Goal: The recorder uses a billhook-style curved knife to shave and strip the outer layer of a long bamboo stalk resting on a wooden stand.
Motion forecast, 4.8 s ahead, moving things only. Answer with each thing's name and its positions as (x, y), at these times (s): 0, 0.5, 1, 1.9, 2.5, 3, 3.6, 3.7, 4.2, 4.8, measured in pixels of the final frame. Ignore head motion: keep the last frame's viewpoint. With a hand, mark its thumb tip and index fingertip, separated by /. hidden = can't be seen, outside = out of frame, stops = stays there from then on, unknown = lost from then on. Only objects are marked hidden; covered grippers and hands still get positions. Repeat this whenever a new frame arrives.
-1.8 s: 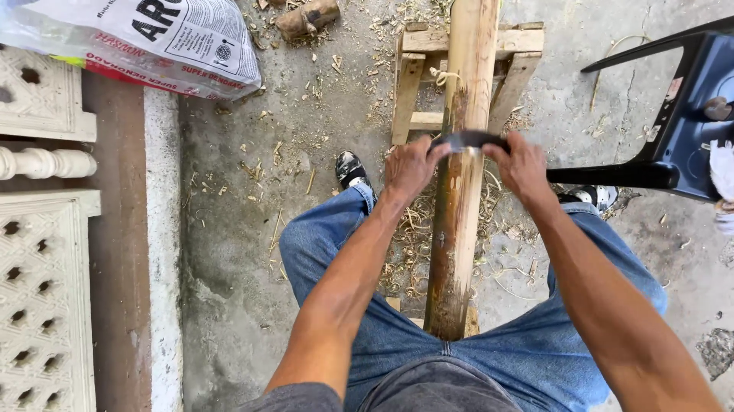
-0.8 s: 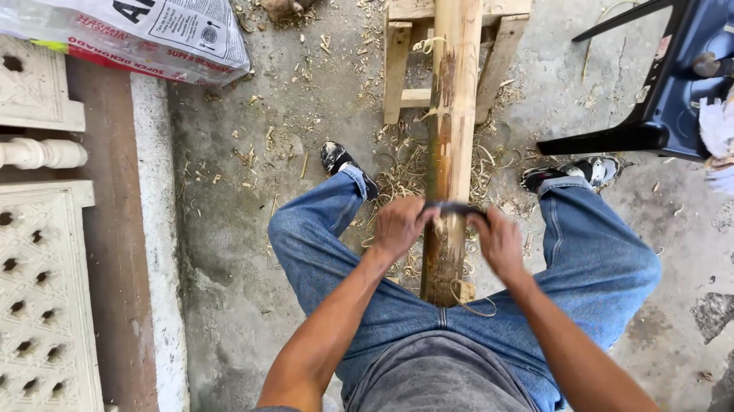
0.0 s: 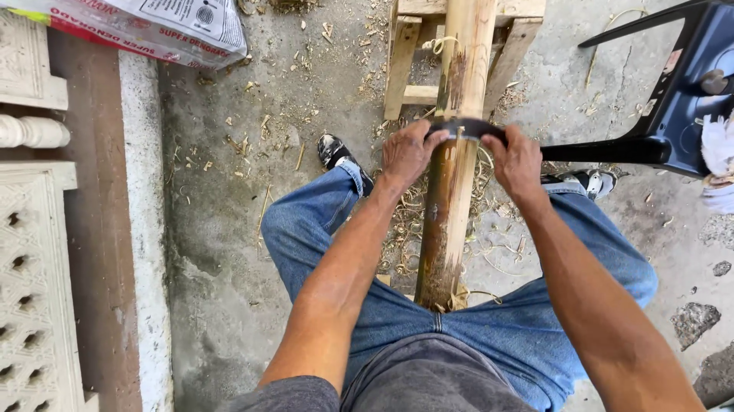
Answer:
curved billhook knife: (462, 127) (444, 196) (457, 120) (461, 94) (439, 217) (460, 150) (356, 147) (345, 140) (349, 143) outside
long bamboo stalk: (460, 140) (460, 140) (460, 140) (460, 140) (460, 140) (460, 140) (460, 100) (461, 98) (450, 95) (444, 115)
left hand: (447, 135)/(426, 143) (426, 199)/(406, 204) (439, 127)/(422, 134) (445, 104)/(428, 112) (423, 220)/(408, 224) (444, 155)/(427, 164) (361, 177)/(371, 195) (349, 170)/(362, 184) (351, 170)/(360, 183) outside/(428, 14)
right hand: (485, 135)/(501, 144) (471, 209)/(480, 215) (481, 128)/(499, 139) (483, 105)/(509, 110) (464, 233)/(473, 238) (485, 157)/(500, 165) (448, 194)/(479, 183) (428, 191)/(473, 185) (431, 199)/(444, 187) (487, 7)/(497, 9)

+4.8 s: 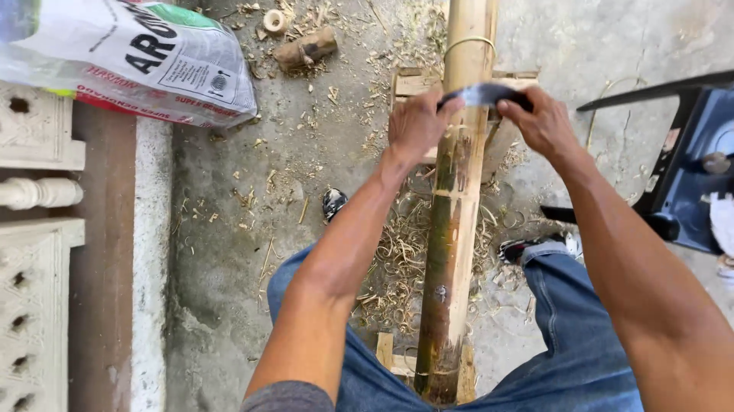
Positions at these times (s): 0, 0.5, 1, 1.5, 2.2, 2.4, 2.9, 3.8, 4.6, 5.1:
curved billhook knife: (479, 94) (472, 152) (445, 342) (473, 127) (461, 255) (450, 373) (471, 118) (444, 376) (467, 146) (448, 313)
left hand: (461, 102)/(441, 114) (457, 160)/(433, 166) (432, 351)/(408, 350) (454, 133)/(431, 141) (455, 268)/(428, 268) (442, 369)/(411, 363) (451, 129)/(428, 138) (432, 389)/(405, 378) (451, 159)/(430, 161) (436, 322)/(410, 322)
right hand: (500, 107)/(510, 105) (490, 161)/(500, 166) (473, 356)/(469, 351) (496, 136)/(504, 140) (484, 263)/(491, 266) (470, 387)/(471, 386) (495, 130)/(504, 133) (475, 376)/(481, 373) (492, 152)/(507, 158) (480, 321)/(478, 317)

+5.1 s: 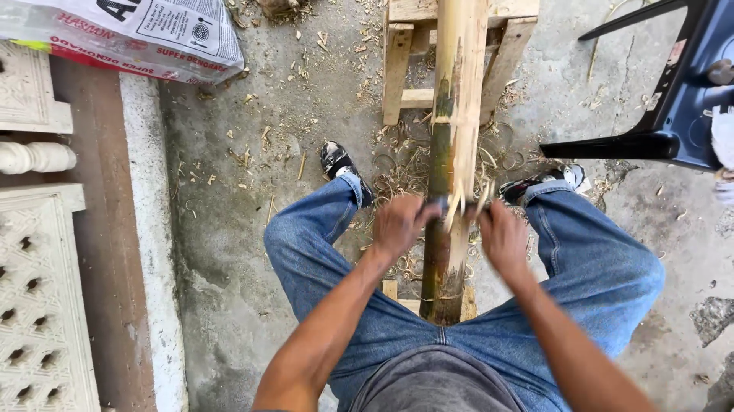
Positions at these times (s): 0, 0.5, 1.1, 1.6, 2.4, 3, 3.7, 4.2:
curved billhook knife: (448, 206) (459, 81) (460, 116) (436, 246) (458, 98) (437, 246) (452, 65) (445, 202)
left hand: (438, 213)/(413, 219) (447, 86)/(432, 88) (448, 121)/(426, 131) (424, 251)/(403, 251) (442, 107)/(423, 115) (423, 249)/(401, 250) (438, 82)/(422, 89) (427, 211)/(410, 216)
right hand: (478, 208)/(476, 209) (486, 78)/(493, 90) (487, 116)/(497, 102) (464, 264)/(465, 264) (483, 100)/(502, 112) (464, 260)/(474, 262) (475, 68)/(498, 75) (465, 208)/(483, 217)

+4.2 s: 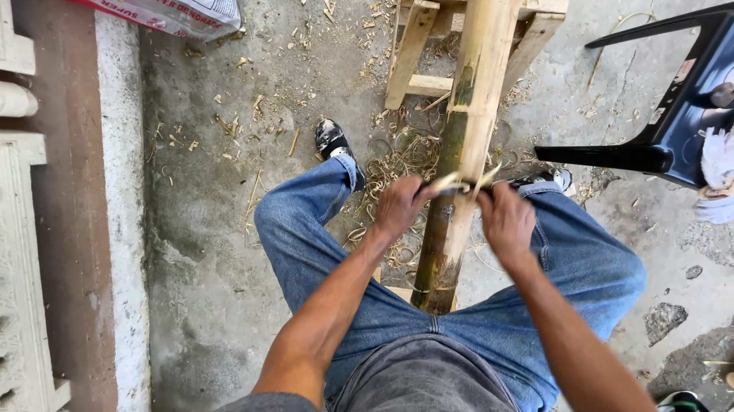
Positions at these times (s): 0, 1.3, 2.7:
curved billhook knife: (454, 185) (475, 117) (460, 156)
left hand: (436, 193)/(417, 198) (462, 123)/(438, 126) (448, 167)/(425, 166)
right hand: (475, 192)/(491, 204) (492, 129)/(508, 136) (480, 170)/(488, 166)

